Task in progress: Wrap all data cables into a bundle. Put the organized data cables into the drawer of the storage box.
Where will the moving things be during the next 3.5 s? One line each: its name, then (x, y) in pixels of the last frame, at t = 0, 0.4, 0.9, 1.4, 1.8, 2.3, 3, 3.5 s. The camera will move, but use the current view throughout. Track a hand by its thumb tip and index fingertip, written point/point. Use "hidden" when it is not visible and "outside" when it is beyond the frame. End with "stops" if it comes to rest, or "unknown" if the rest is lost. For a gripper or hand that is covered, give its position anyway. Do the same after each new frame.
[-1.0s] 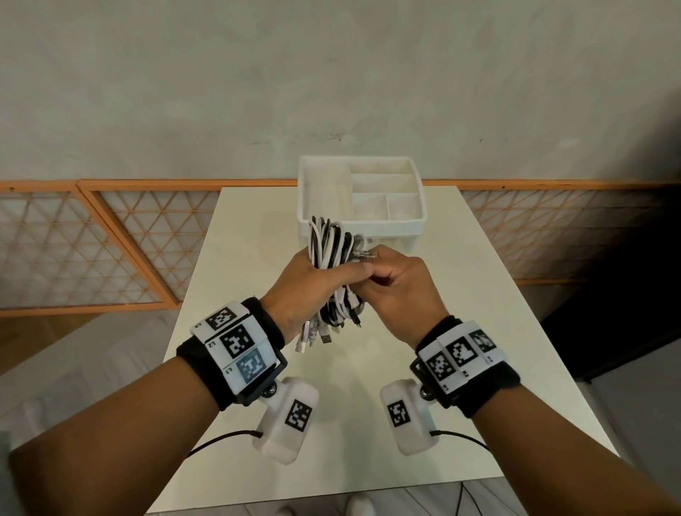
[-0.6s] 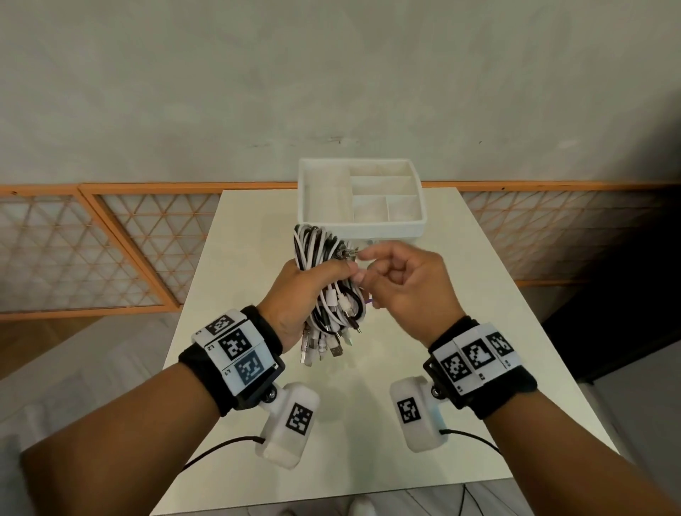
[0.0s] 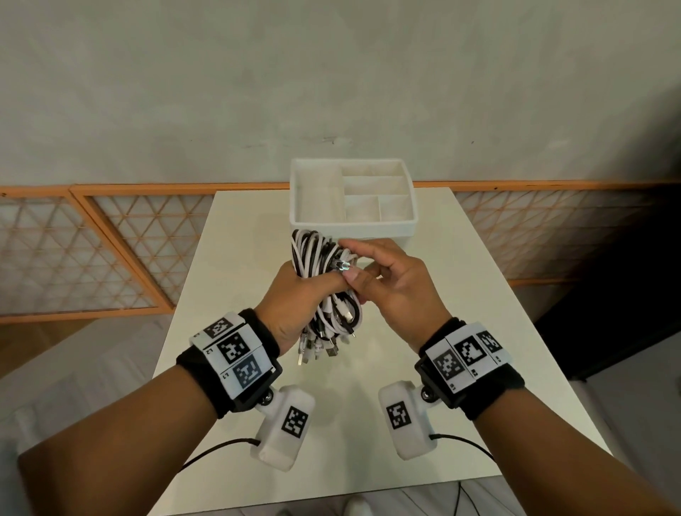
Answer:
bundle of black and white data cables: (325, 287) (339, 271) (375, 278) (379, 280) (388, 263) (393, 254) (345, 278) (356, 291)
clear plastic storage box drawer: hidden hidden hidden (354, 276) (350, 258) (333, 252) stops
left hand: (354, 278)/(357, 269) (369, 273)/(373, 263) (402, 283)/(394, 265) (390, 297)/(380, 279) (356, 274)/(356, 272) (363, 303)/(362, 307) (327, 303)/(326, 302) (339, 300)/(352, 283)
right hand: (346, 267)/(346, 236) (331, 313)/(368, 220) (359, 313)/(373, 258) (360, 302)/(381, 278) (376, 279)/(393, 261) (379, 273)/(395, 250) (346, 302)/(346, 262) (338, 311)/(344, 280)

